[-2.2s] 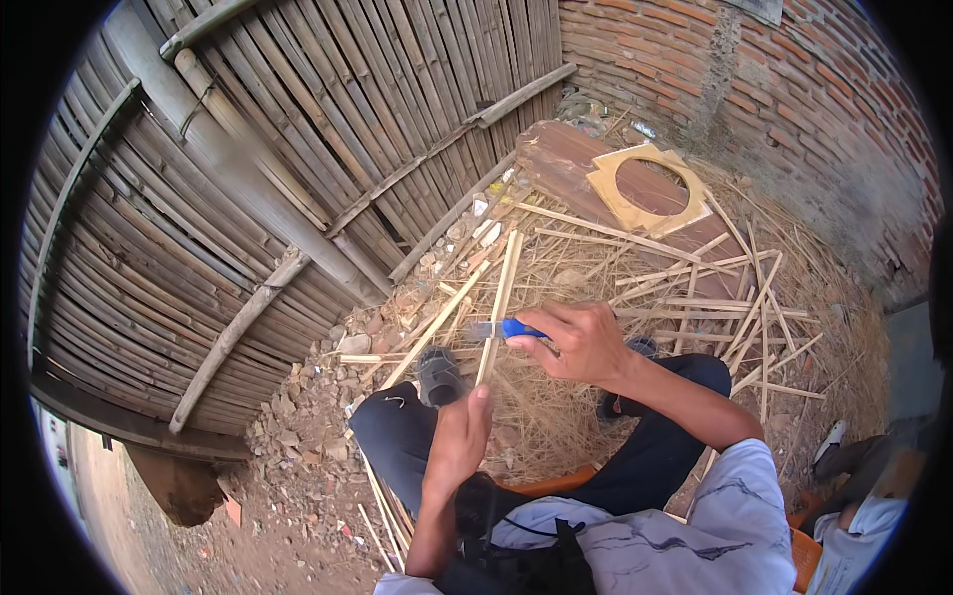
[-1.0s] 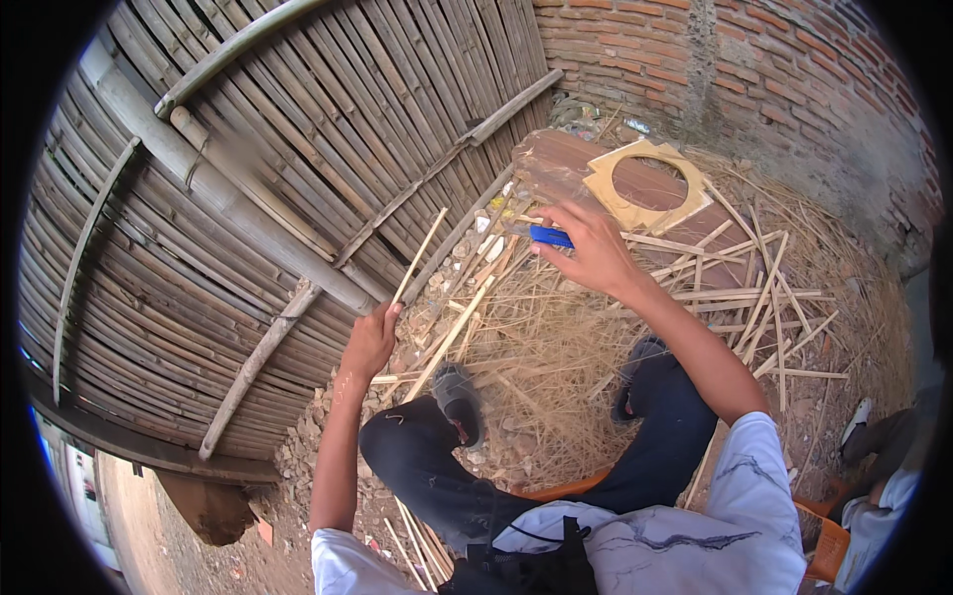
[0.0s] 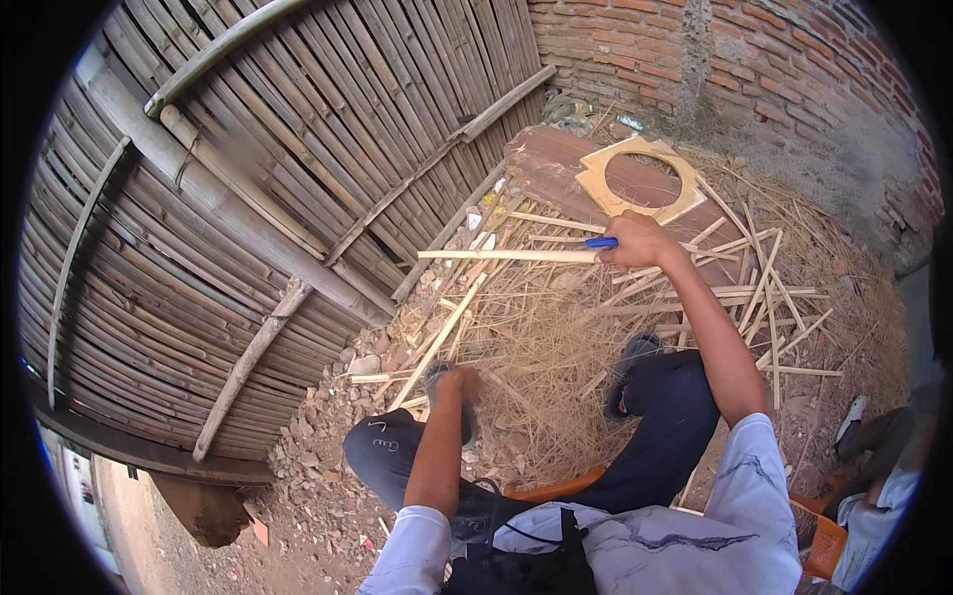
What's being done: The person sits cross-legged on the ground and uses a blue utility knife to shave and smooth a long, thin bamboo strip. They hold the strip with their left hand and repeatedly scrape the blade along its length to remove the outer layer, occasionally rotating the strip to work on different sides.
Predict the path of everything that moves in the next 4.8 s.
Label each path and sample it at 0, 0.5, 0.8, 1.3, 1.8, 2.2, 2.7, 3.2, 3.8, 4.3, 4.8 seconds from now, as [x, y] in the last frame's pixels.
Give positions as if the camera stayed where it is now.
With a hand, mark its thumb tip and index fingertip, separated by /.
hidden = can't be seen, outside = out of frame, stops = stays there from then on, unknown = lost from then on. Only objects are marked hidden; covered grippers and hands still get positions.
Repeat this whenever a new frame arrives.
blue utility knife: [602, 242] [598, 250] [564, 274] [575, 241] [578, 242] [602, 212] [609, 212] [607, 208] [612, 207] [578, 247] [534, 303]
long thin bamboo strip: [529, 256] [483, 265] [432, 270] [427, 245] [505, 177] [549, 226] [558, 240] [560, 240] [573, 211] [551, 207] [461, 220]
left hand: [488, 382]/[484, 371] [510, 278]/[527, 264] [483, 271]/[482, 261] [492, 256]/[491, 250] [498, 272]/[496, 259] [509, 284]/[506, 261] [524, 314]/[502, 278] [470, 369]/[473, 369] [486, 388]/[514, 412] [508, 378]/[513, 366] [472, 265]/[467, 244]
right hand: [598, 260]/[615, 260] [576, 267]/[596, 279] [538, 287]/[550, 294] [545, 252]/[553, 228] [548, 245]/[550, 211] [574, 211]/[586, 190] [576, 215]/[575, 204] [576, 208]/[583, 217] [582, 212]/[578, 224] [544, 256]/[561, 248] [507, 318]/[519, 302]

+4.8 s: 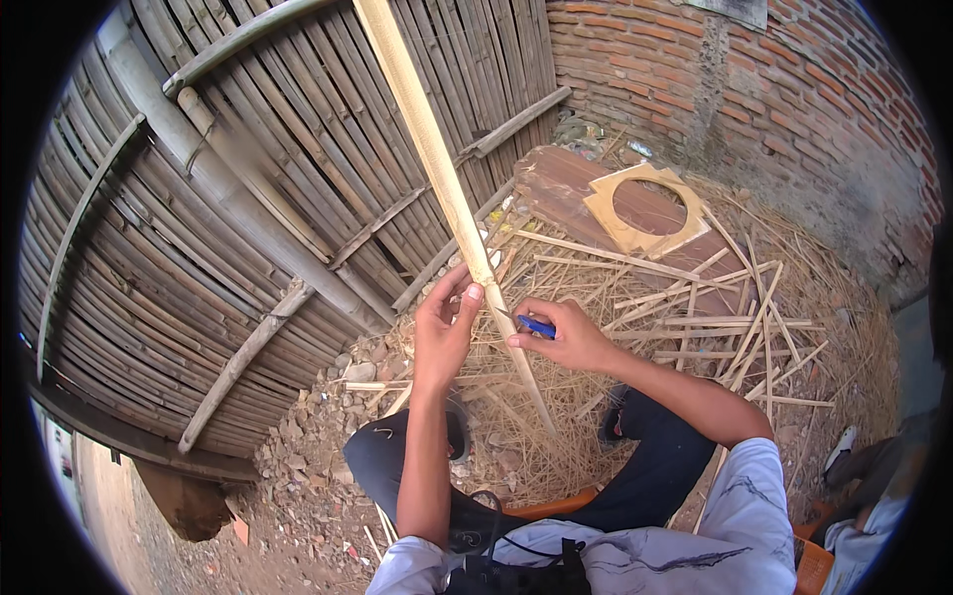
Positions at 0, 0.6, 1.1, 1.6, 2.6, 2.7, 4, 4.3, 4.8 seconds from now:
blue utility knife: [536, 326] [545, 310] [559, 289] [564, 307] [482, 384] [480, 356] [520, 369] stops
long thin bamboo strip: [468, 238] [531, 226] [424, 196] [349, 171] [394, 254] [392, 266] [526, 274] [526, 270] [531, 276]
left hand: [477, 285]/[472, 263] [512, 270]/[516, 265] [421, 228]/[439, 222] [332, 191]/[338, 190] [366, 316]/[380, 322] [371, 322]/[385, 326] [489, 392]/[501, 387] [490, 393]/[491, 373] [492, 397]/[494, 380]
right hand: [509, 341]/[520, 325] [516, 328]/[523, 304] [534, 293]/[536, 290] [548, 320]/[572, 303] [493, 412]/[523, 376] [489, 384]/[520, 349] [508, 387]/[519, 364] stops

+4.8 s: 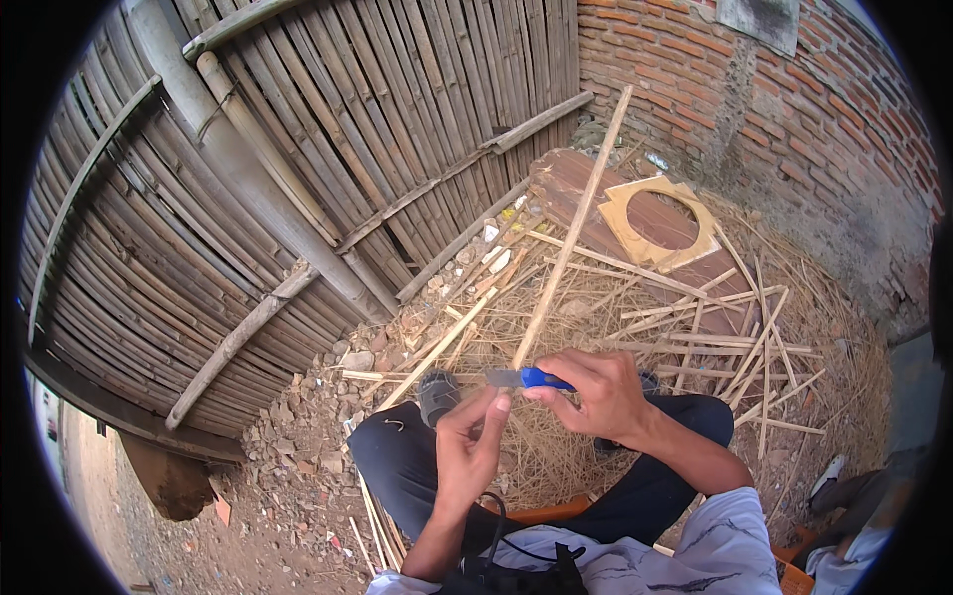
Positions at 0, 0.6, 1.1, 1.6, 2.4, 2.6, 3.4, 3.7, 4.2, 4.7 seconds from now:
blue utility knife: [541, 379] [541, 376] [586, 309] [641, 216] [538, 406] [535, 407] [548, 412] [550, 405] [599, 331] [662, 235]
long thin bamboo strip: [554, 280] [555, 283] [543, 325] [523, 352] [553, 303] [560, 305] [576, 325] [575, 320] [544, 356] [517, 362]
left hand: [505, 401]/[506, 383] [500, 405]/[499, 386] [488, 431]/[491, 416] [471, 447]/[477, 475] [499, 416]/[507, 443] [505, 417]/[516, 442] [500, 431]/[499, 453] [495, 438]/[499, 431] [469, 454]/[476, 449] [453, 453]/[458, 478]
right hand: [528, 394]/[540, 371] [535, 383]/[547, 360] [569, 321]/[579, 307] [626, 217]/[636, 218] [525, 420]/[535, 400] [523, 422]/[533, 400] [538, 425]/[550, 406] [539, 414]/[550, 396] [587, 334]/[599, 320] [650, 230]/[655, 232]

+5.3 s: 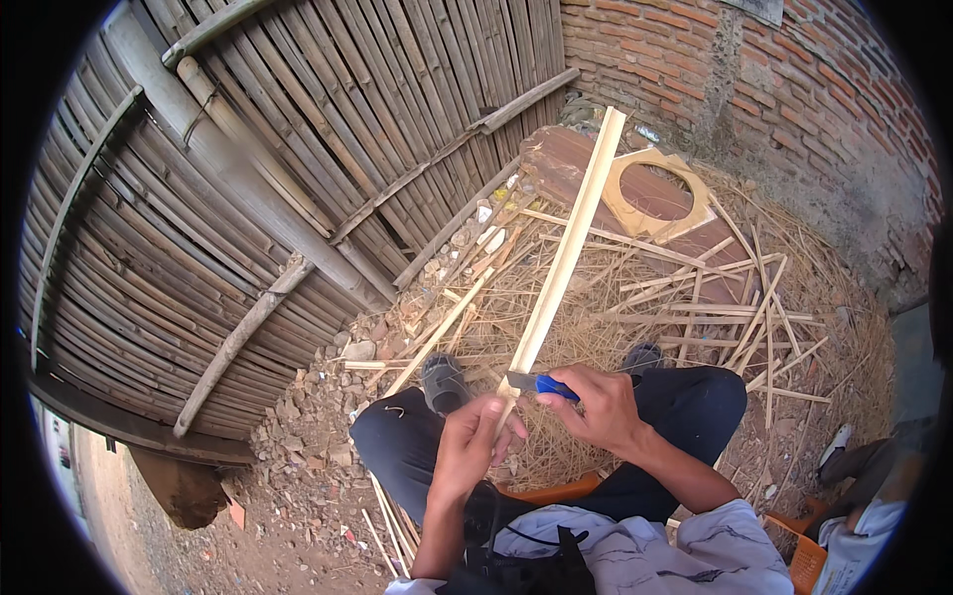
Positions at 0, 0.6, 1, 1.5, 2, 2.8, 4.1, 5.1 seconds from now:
blue utility knife: [552, 387] [546, 392] [549, 392] [559, 376] [575, 343] [668, 225] [547, 395] [545, 398]
long thin bamboo strip: [555, 286] [564, 286] [573, 288] [570, 293] [559, 305] [521, 333] [567, 282] [567, 282]
left hand: [497, 397]/[522, 401] [507, 403]/[514, 422] [508, 408]/[515, 420] [503, 418]/[511, 421] [494, 421]/[509, 422] [466, 437]/[483, 446] [520, 411]/[519, 399] [519, 408]/[517, 406]
right hand: [539, 400]/[552, 380] [533, 406]/[544, 385] [538, 405]/[549, 383] [547, 389]/[564, 369] [564, 354]/[578, 337] [655, 218]/[663, 222] [533, 409]/[546, 387] [531, 410]/[545, 389]

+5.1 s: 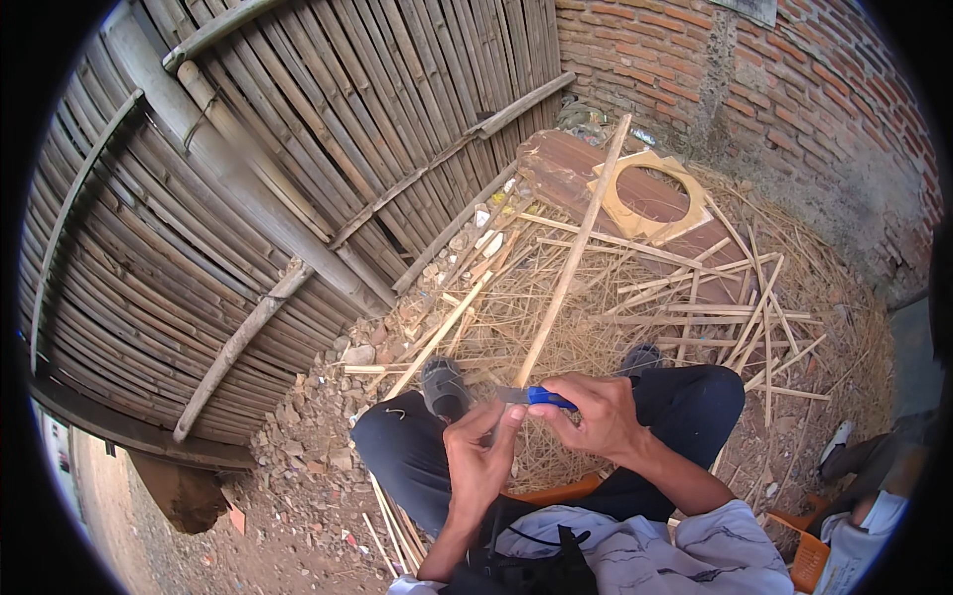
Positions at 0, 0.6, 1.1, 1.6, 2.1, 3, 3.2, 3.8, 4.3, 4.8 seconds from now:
blue utility knife: [545, 397] [550, 379] [645, 288] [632, 296] [694, 197] [540, 392] [552, 380] [625, 286] [631, 290] [594, 360]
long thin bamboo strip: [564, 283] [564, 281] [570, 317] [560, 324] [523, 333] [559, 277] [561, 281] [555, 335] [494, 335] [529, 308]
left hand: [519, 408]/[517, 406] [508, 410]/[503, 390] [498, 436]/[495, 415] [487, 439]/[486, 424] [463, 441]/[462, 432] [519, 411]/[514, 398] [520, 410]/[512, 392] [498, 446]/[500, 431] [456, 429]/[471, 450] [486, 403]/[495, 430]
right hand: [531, 410]/[544, 389] [537, 391]/[551, 371] [627, 287]/[638, 278] [615, 301]/[627, 289] [676, 195]/[683, 196] [526, 405]/[538, 383] [537, 390]/[551, 369] [608, 287]/[615, 279] [623, 297]/[633, 297] [593, 366]/[603, 356]

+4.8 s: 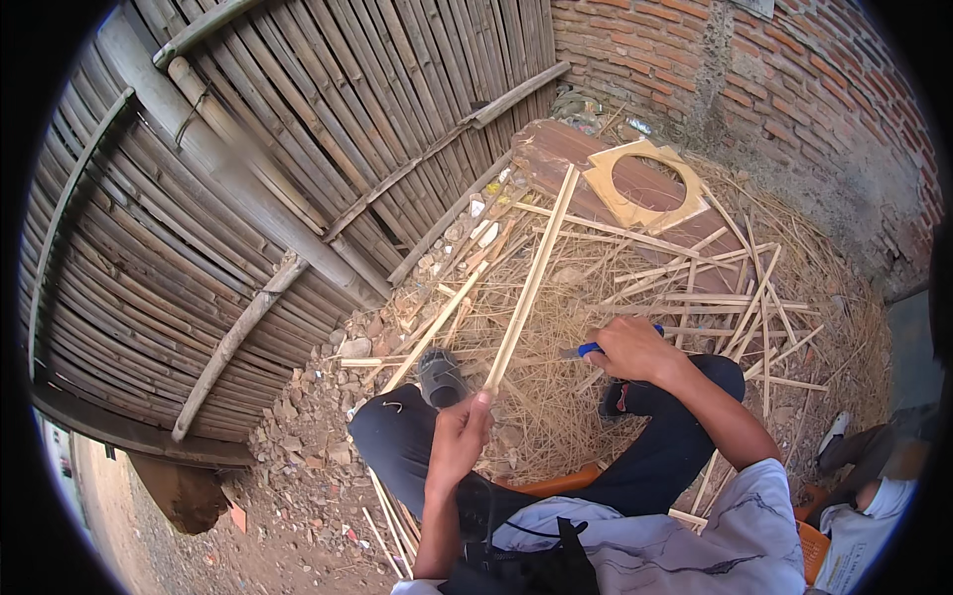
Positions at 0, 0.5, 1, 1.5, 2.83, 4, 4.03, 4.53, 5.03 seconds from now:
blue utility knife: [593, 350] [564, 359] [549, 373] [598, 315] [538, 369] [590, 307] [589, 307] [618, 220] [619, 228]
long thin bamboo strip: [527, 297] [554, 288] [561, 287] [558, 318] [549, 285] [544, 308] [543, 307] [527, 321] [498, 298]
left hand: [484, 394]/[494, 422] [503, 391]/[524, 395] [521, 400]/[519, 384] [510, 416]/[509, 401] [510, 401]/[513, 390] [494, 417]/[489, 399] [492, 416]/[487, 400] [469, 429]/[471, 426] [453, 410]/[473, 410]
right hand: [592, 355]/[602, 346] [555, 370]/[565, 353] [538, 387]/[550, 369] [576, 331]/[588, 317] [526, 384]/[536, 364] [576, 317]/[588, 302] [575, 316]/[587, 301] [604, 221]/[616, 213] [609, 225]/[618, 226]

